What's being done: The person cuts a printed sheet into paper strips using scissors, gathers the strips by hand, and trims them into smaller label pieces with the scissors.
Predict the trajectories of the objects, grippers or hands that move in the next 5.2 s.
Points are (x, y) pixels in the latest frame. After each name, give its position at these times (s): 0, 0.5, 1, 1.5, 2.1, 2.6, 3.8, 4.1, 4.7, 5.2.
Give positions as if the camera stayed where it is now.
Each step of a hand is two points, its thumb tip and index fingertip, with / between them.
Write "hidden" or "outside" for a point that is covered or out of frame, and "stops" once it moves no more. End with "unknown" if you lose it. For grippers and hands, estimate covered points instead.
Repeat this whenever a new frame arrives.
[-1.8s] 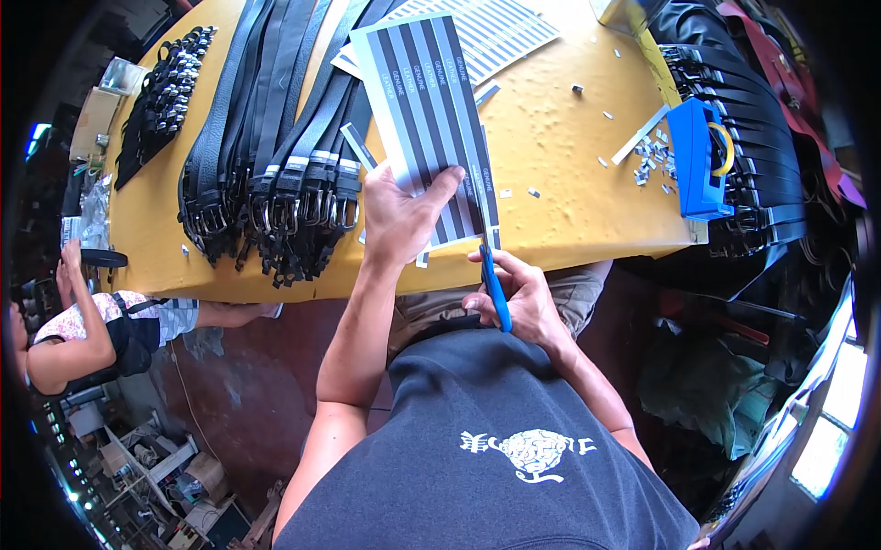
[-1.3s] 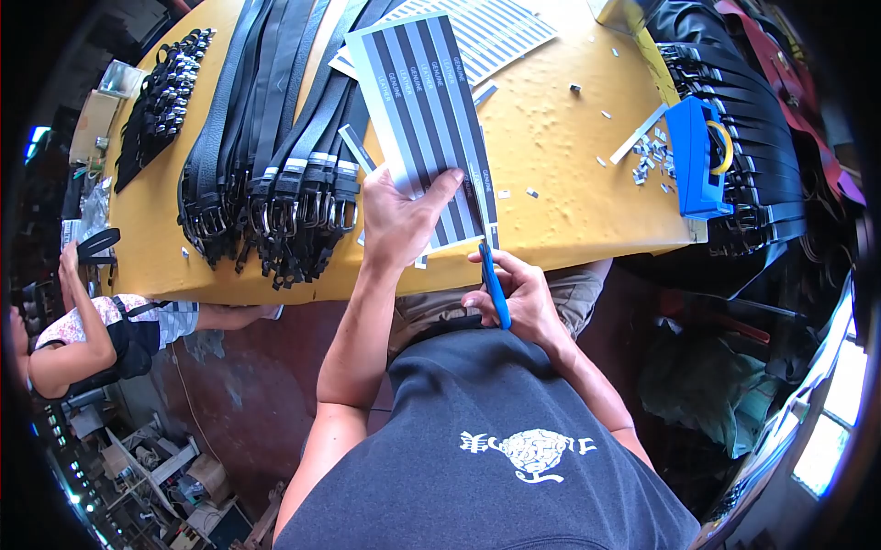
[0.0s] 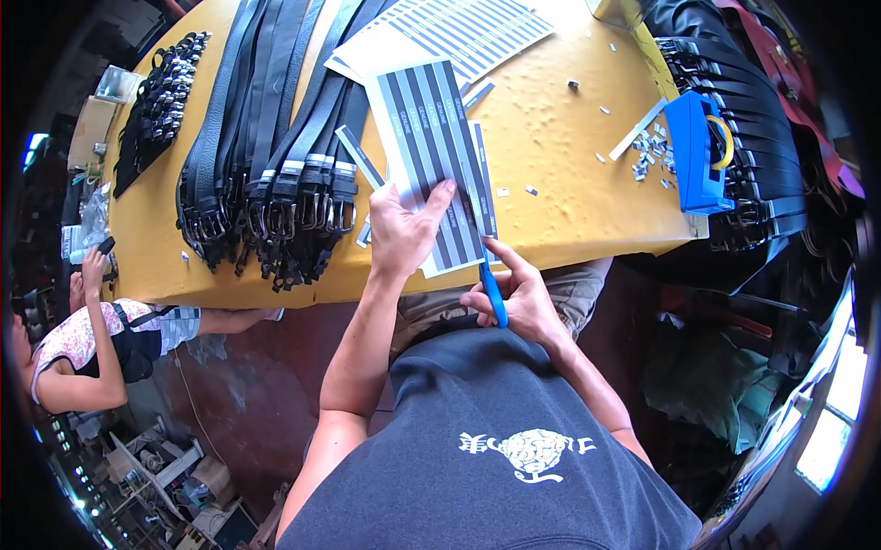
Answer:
black and white striped printed label sheet: (431, 165) (449, 190) (452, 188) (449, 189) (448, 190) (461, 228) (457, 226) (455, 234) (458, 246) (454, 228)
blue-handled scissors: (483, 258) (493, 266) (495, 264) (495, 264) (495, 260) (498, 263) (494, 256) (492, 256) (491, 240) (483, 219)
left hand: (450, 185)/(448, 173) (464, 206)/(466, 197) (466, 207)/(468, 197) (467, 208)/(467, 197) (454, 198)/(457, 189) (469, 199)/(471, 190) (460, 198)/(462, 190) (452, 174)/(456, 165) (457, 182)/(461, 175) (451, 169)/(454, 164)
right hand: (467, 299)/(481, 241) (469, 297)/(472, 243) (473, 293)/(476, 245) (477, 288)/(475, 248) (477, 288)/(477, 249) (472, 288)/(475, 237) (472, 290)/(475, 245) (472, 287)/(473, 242) (466, 269)/(468, 220) (461, 249)/(465, 209)

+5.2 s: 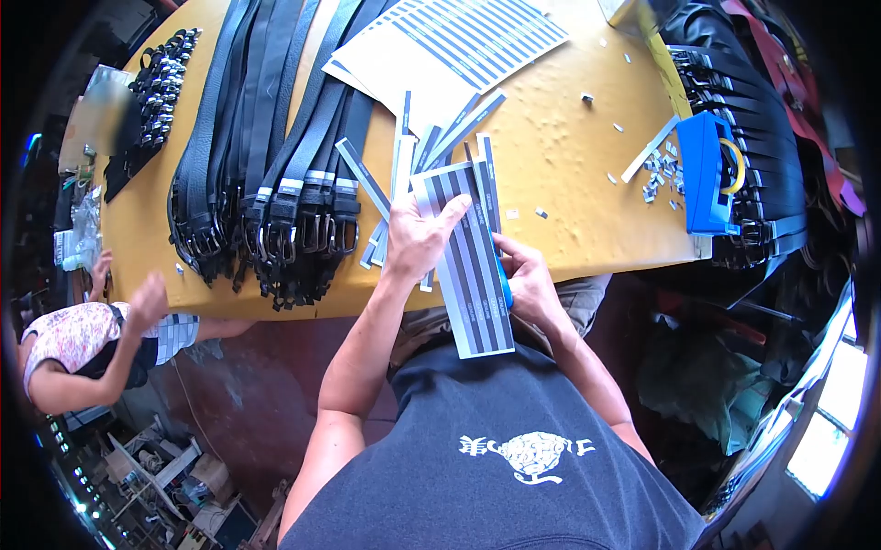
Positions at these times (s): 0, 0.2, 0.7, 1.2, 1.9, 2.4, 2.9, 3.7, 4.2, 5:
black and white striped printed label sheet: (465, 260) (455, 249) (439, 282) (447, 252) (445, 213) (407, 163) (419, 165) (430, 167) (425, 167) (421, 167)
blue-handled scissors: (494, 247) (492, 231) (501, 187) (511, 235) (521, 257) (483, 297) (476, 301) (482, 299) (482, 296) (485, 290)
left hand: (464, 198)/(467, 191) (444, 190)/(447, 185) (426, 223)/(432, 217) (432, 198)/(436, 190) (466, 242)/(471, 234) (434, 208)/(442, 204) (444, 213)/(447, 203) (452, 215)/(459, 211) stops
right hand: (472, 281)/(475, 234) (475, 260)/(479, 224) (478, 211)/(489, 174) (482, 279)/(494, 232) (489, 295)/(500, 256) (464, 353)/(469, 295) (455, 359)/(463, 301) (460, 359)/(466, 295) (461, 350)/(466, 293) (464, 341)/(468, 294)

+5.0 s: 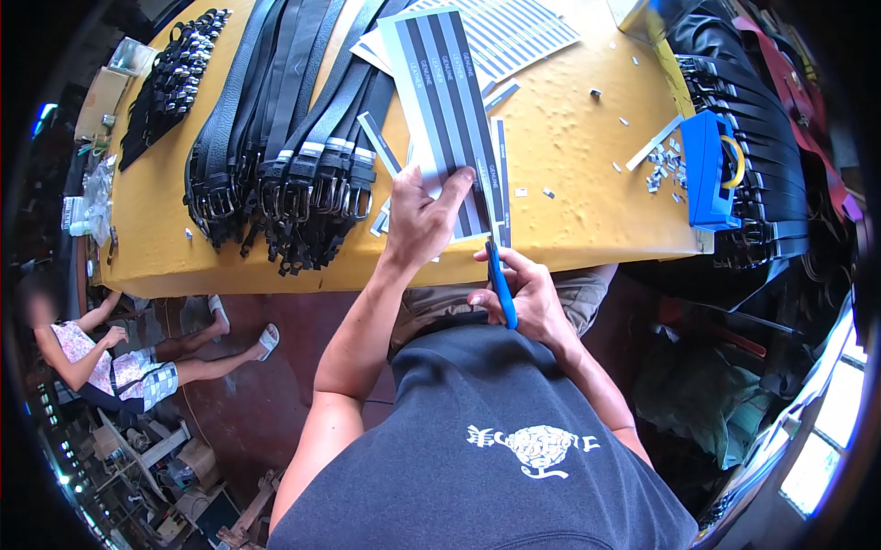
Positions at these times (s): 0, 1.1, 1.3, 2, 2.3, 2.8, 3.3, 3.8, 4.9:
black and white striped printed label sheet: (440, 125) (461, 166) (456, 165) (621, 218) (570, 183) (517, 152) (480, 160) (475, 160) (464, 167)
blue-handled scissors: (493, 252) (498, 260) (501, 263) (612, 346) (582, 313) (531, 265) (508, 260) (504, 256) (501, 256)
left hand: (465, 174)/(471, 164) (475, 191)/(480, 183) (470, 193)/(475, 190) (612, 237)/(615, 223) (564, 209)/(566, 188) (526, 186)/(530, 181) (492, 193)/(496, 187) (486, 190)/(489, 184) (481, 198)/(485, 193)
right hand: (470, 299)/(476, 257) (470, 297)/(481, 265) (469, 301)/(480, 268) (569, 377)/(613, 331) (551, 348)/(597, 290) (504, 299)/(524, 236) (475, 288)/(496, 232) (477, 285)/(489, 236) (478, 283)/(486, 243)

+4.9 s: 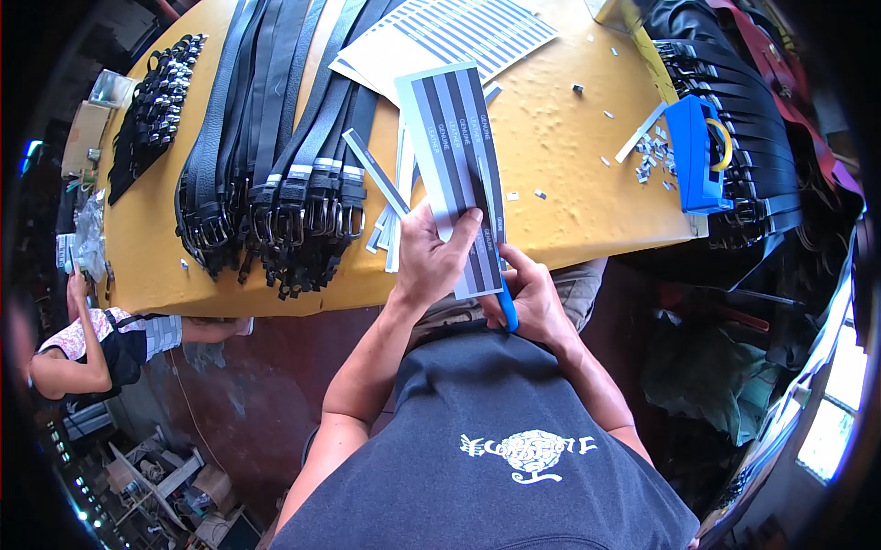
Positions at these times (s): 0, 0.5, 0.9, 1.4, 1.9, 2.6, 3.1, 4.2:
black and white striped printed label sheet: (454, 180) (445, 191) (470, 229) (464, 225) (463, 226) (457, 231) (469, 268) (450, 228)
blue-handled scissors: (498, 264) (494, 264) (500, 270) (495, 265) (495, 265) (489, 264) (495, 260) (497, 189)
left hand: (474, 210)/(477, 205) (452, 175)/(453, 167) (473, 205)/(478, 199) (467, 203)/(472, 195) (467, 204)/(472, 197) (443, 163)/(448, 157) (461, 194)/(468, 187) (424, 163)/(430, 162)
right hand: (478, 293)/(482, 252) (477, 303)/(481, 260) (477, 297)/(480, 243) (475, 294)/(476, 242) (473, 293)/(476, 248) (473, 297)/(475, 255) (473, 286)/(475, 236) (476, 220)/(479, 194)

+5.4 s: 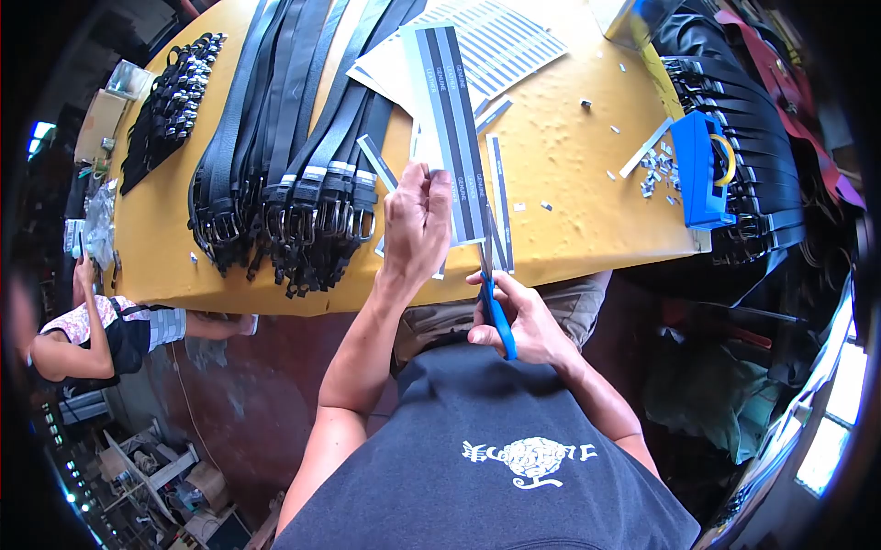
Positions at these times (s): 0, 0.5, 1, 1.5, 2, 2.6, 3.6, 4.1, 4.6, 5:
black and white striped printed label sheet: (447, 135) (448, 139) (446, 139) (446, 139) (447, 136) (445, 135) (433, 136) (463, 172) (457, 173) (449, 173)
left hand: (441, 174)/(444, 183) (447, 178)/(443, 194) (447, 179)/(446, 192) (448, 179)/(449, 191) (448, 181)/(447, 196) (449, 181)/(447, 197) (447, 172)/(448, 170) (467, 201)/(472, 197) (465, 203)/(469, 198) (458, 192)/(463, 189)
right hand: (466, 341)/(472, 283) (460, 335)/(466, 278) (460, 332)/(466, 274) (460, 330)/(466, 272) (460, 328)/(468, 275) (462, 322)/(467, 275) (463, 320)/(472, 276) (465, 309)/(480, 274) stops

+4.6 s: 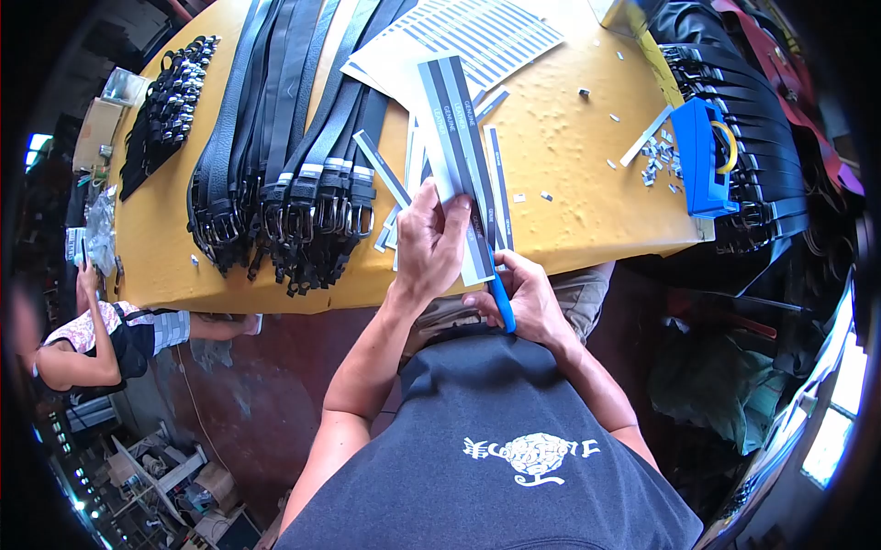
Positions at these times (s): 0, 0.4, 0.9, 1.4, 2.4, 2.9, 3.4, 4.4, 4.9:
black and white striped printed label sheet: (453, 165) (445, 166) (450, 177) (466, 199) (460, 198) (453, 202) (476, 240) (467, 241) (457, 251)
left hand: (462, 195)/(466, 190) (455, 185)/(459, 181) (449, 174)/(453, 180) (464, 194)/(470, 193) (460, 194)/(466, 194) (446, 171)/(453, 170) (465, 192)/(474, 194) (456, 195)/(465, 187) (434, 171)/(442, 168)
right hand: (465, 300)/(477, 271) (466, 302)/(481, 272) (470, 304)/(485, 254) (470, 305)/(477, 243) (475, 296)/(474, 251) (475, 298)/(474, 256) (469, 298)/(471, 248) (468, 295)/(472, 251) (467, 301)/(468, 256)

